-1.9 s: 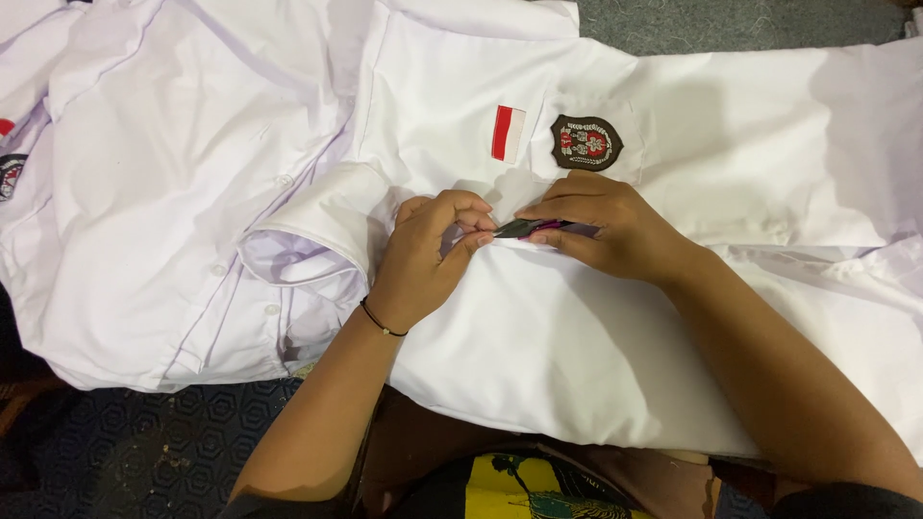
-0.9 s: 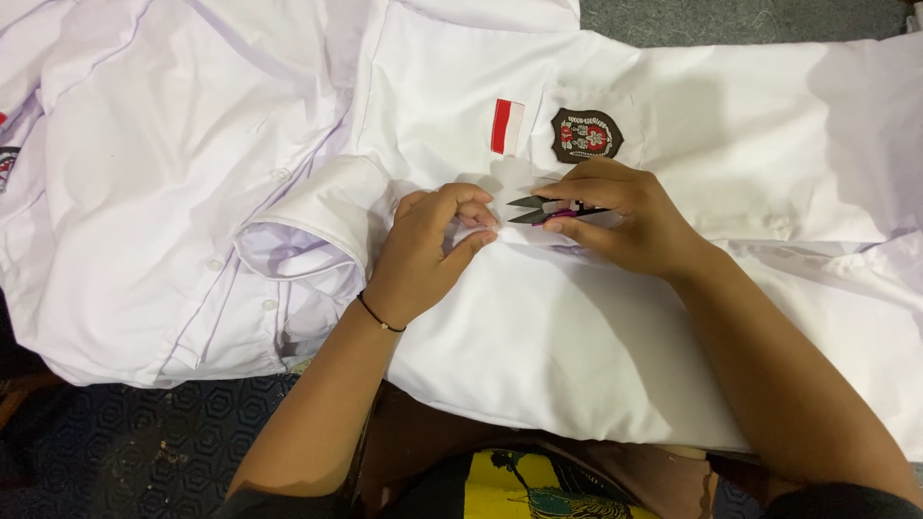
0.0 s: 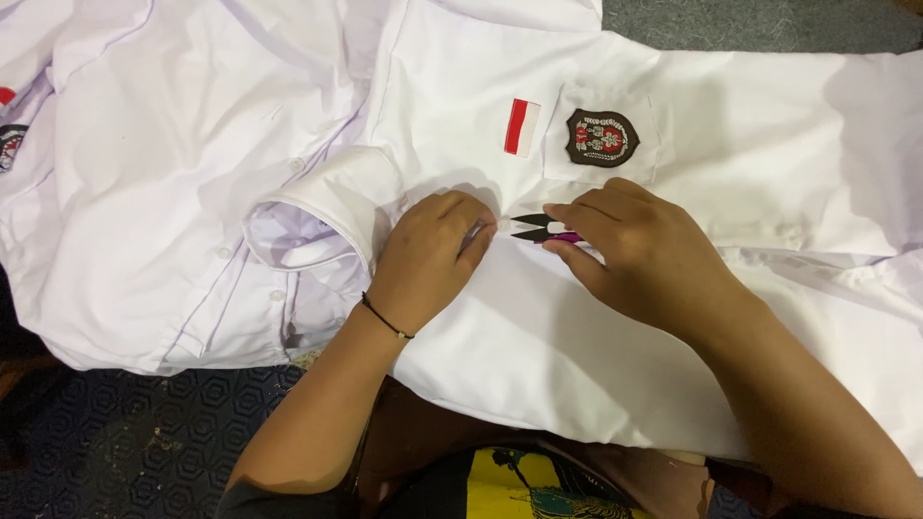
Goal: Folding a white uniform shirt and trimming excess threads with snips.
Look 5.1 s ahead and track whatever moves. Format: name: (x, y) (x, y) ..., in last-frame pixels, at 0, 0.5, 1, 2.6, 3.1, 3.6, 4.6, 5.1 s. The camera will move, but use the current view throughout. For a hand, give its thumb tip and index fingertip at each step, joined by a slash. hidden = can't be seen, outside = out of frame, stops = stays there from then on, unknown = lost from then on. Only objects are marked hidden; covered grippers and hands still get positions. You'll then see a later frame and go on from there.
black and pink thread snips: (551, 229) (512, 221) (501, 226) (676, 213) hidden hidden outside outside
white uniform shirt with badge and flag patch: (627, 267) (623, 270) (619, 268) (622, 263) (644, 252) (658, 262) stops
left hand: (490, 226)/(489, 218) (488, 219)/(484, 223) (487, 216)/(481, 226) (459, 189)/(461, 219) (484, 218)/(486, 204) (549, 241)/(572, 231) (612, 240)/(600, 236) (612, 228)/(607, 233)
right hand: (561, 238)/(552, 214) (538, 223)/(541, 217) (536, 224)/(552, 233) (661, 226)/(657, 189) unknown

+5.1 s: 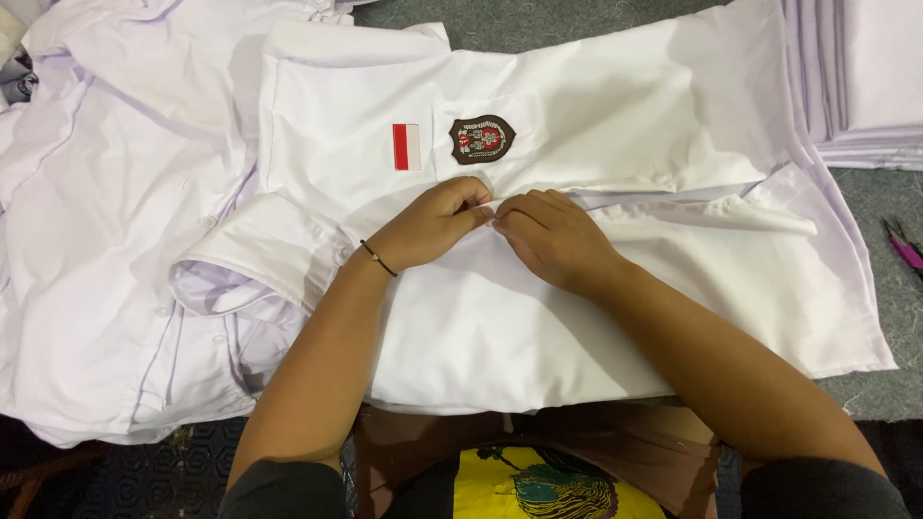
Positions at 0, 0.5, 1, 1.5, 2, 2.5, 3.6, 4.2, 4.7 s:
left hand: (485, 212)/(487, 218) (481, 213)/(487, 215) (483, 211)/(489, 210) (489, 224)/(485, 211) (484, 214)/(486, 209) (484, 212)/(486, 210) (480, 209)/(481, 214) (478, 208)/(478, 217) (434, 239)/(449, 242)
right hand: (500, 230)/(504, 230) (500, 226)/(502, 228) (501, 222)/(509, 231) (503, 217)/(511, 221) (501, 215)/(506, 215) (502, 215)/(504, 217) (502, 215)/(502, 216) (502, 215)/(505, 214) (538, 221)/(546, 221)

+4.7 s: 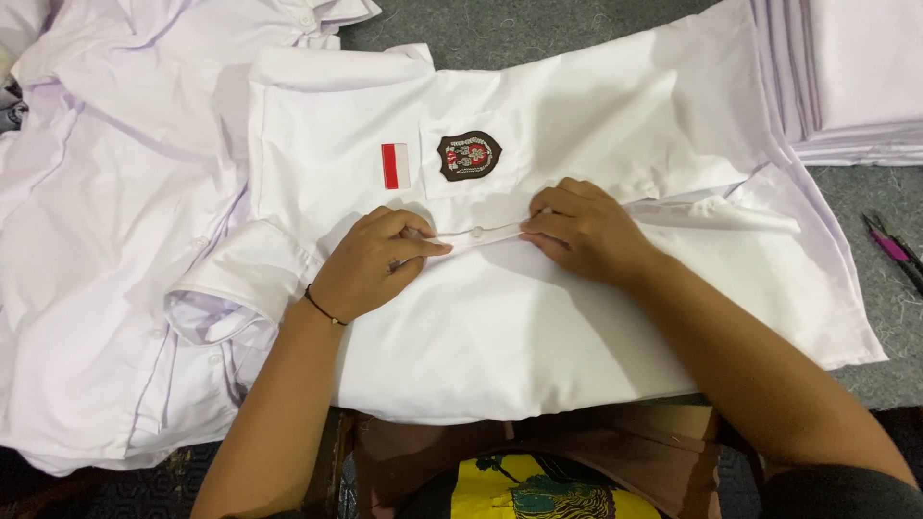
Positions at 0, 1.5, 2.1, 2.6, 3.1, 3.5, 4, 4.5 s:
left hand: (424, 252)/(439, 255) (513, 245)/(495, 249) (590, 210)/(582, 195) (565, 205)/(560, 201) (557, 204)/(560, 206) (561, 205)/(566, 204) (562, 200)/(568, 201) (562, 195)/(565, 199)
right hand: (525, 231)/(533, 231) (624, 218)/(621, 209) (621, 231)/(619, 198) (575, 220)/(576, 211) (575, 218)/(577, 211) (574, 214)/(579, 208) (576, 215)/(581, 206) (714, 189)/(713, 188)

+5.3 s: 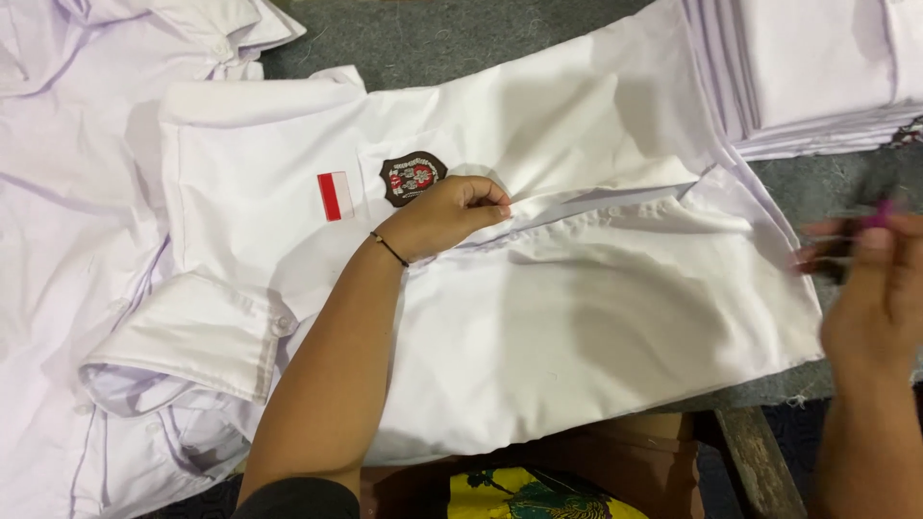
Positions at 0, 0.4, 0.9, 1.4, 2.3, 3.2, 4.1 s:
black and pink thread snips: (870, 231) (540, 234) (543, 233) (541, 232) (540, 236) (559, 217) (548, 228)
left hand: (509, 211)/(503, 222) (499, 201)/(507, 202) (497, 196)/(505, 198) (501, 196)/(508, 202) (501, 217)/(506, 210) (495, 218)/(501, 204) (506, 226)/(505, 194)
right hand: (866, 234)/(857, 226) (554, 221)/(527, 250) (551, 215)/(530, 247) (549, 216)/(528, 246) (546, 217)/(524, 250) (576, 200)/(543, 231) (523, 222)/(521, 215)

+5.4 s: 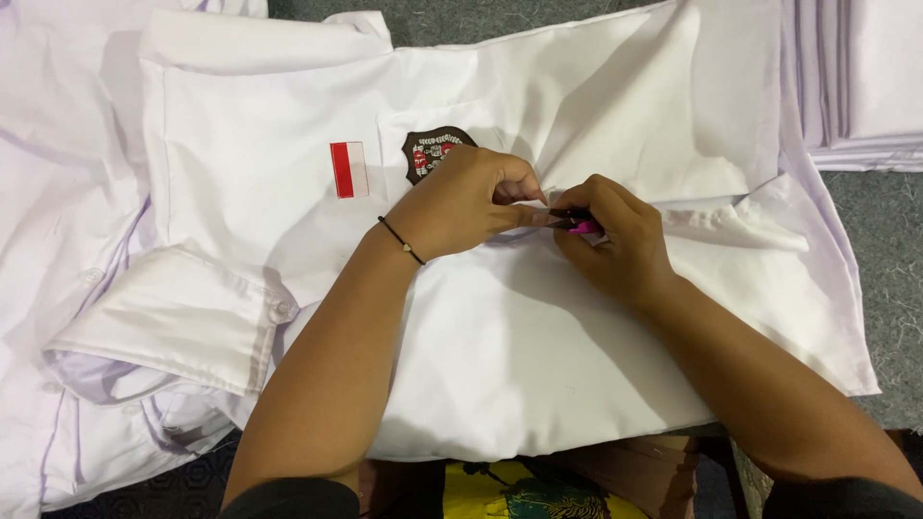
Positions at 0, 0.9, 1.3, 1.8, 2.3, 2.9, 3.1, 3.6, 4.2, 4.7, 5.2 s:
black and pink thread snips: (581, 222) (592, 203) (579, 204) (571, 208) (576, 210) (617, 177) (618, 183) (594, 252) (580, 260) (622, 204) (612, 184)
left hand: (548, 229)/(539, 211) (538, 209)/(538, 195) (534, 212)/(531, 200) (535, 218)/(534, 206) (534, 218)/(533, 210) (538, 218)/(548, 191) (539, 219)/(551, 187) (548, 213)/(564, 184) (538, 211)/(557, 181) (516, 166)/(544, 157) (534, 177)/(537, 161)
right hand: (563, 216)/(559, 206) (583, 209)/(571, 180) (570, 212)/(571, 188) (567, 212)/(566, 194) (565, 211)/(569, 194) (616, 179)/(603, 162) (603, 192)/(603, 163) (568, 227)/(565, 225) (568, 234)/(558, 233) (579, 208)/(593, 175) (603, 189)/(595, 172)

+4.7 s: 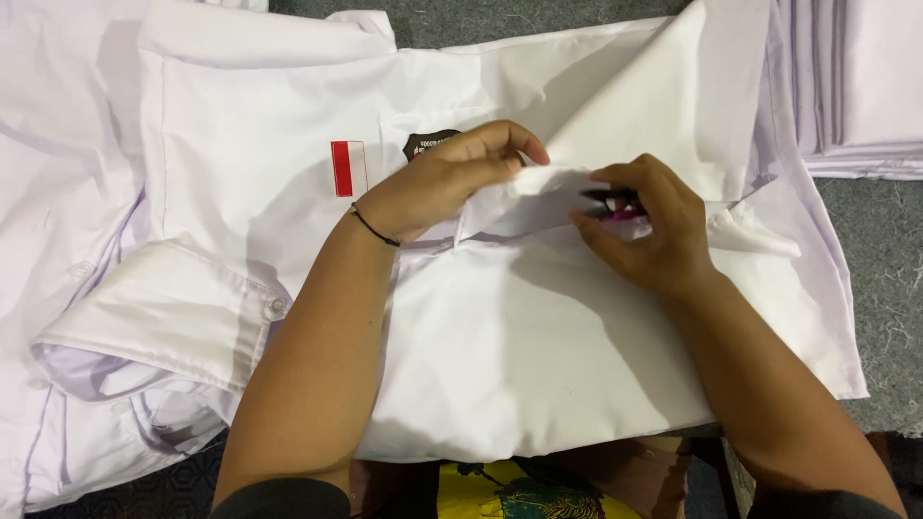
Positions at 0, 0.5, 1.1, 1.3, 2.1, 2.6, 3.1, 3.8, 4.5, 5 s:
black and pink thread snips: (620, 205) (610, 185) (606, 179) (618, 179) (635, 171) (663, 167) (611, 190) stops
left hand: (516, 164)/(544, 156) (534, 175)/(536, 160) (497, 163)/(535, 138) (555, 177)/(566, 161) (566, 179)/(572, 169) (570, 164)/(572, 153) (569, 165)/(573, 154) (566, 155)/(570, 158) (564, 149)/(568, 164) (570, 155)/(576, 156)
right hand: (578, 208)/(592, 175) (601, 190)/(593, 173) (609, 187)/(593, 170) (608, 184)/(602, 181) (607, 164)/(612, 168) (648, 175)/(634, 180) (607, 204)/(599, 228) (600, 203)/(589, 221) (593, 200)/(580, 211) (600, 196)/(583, 207)

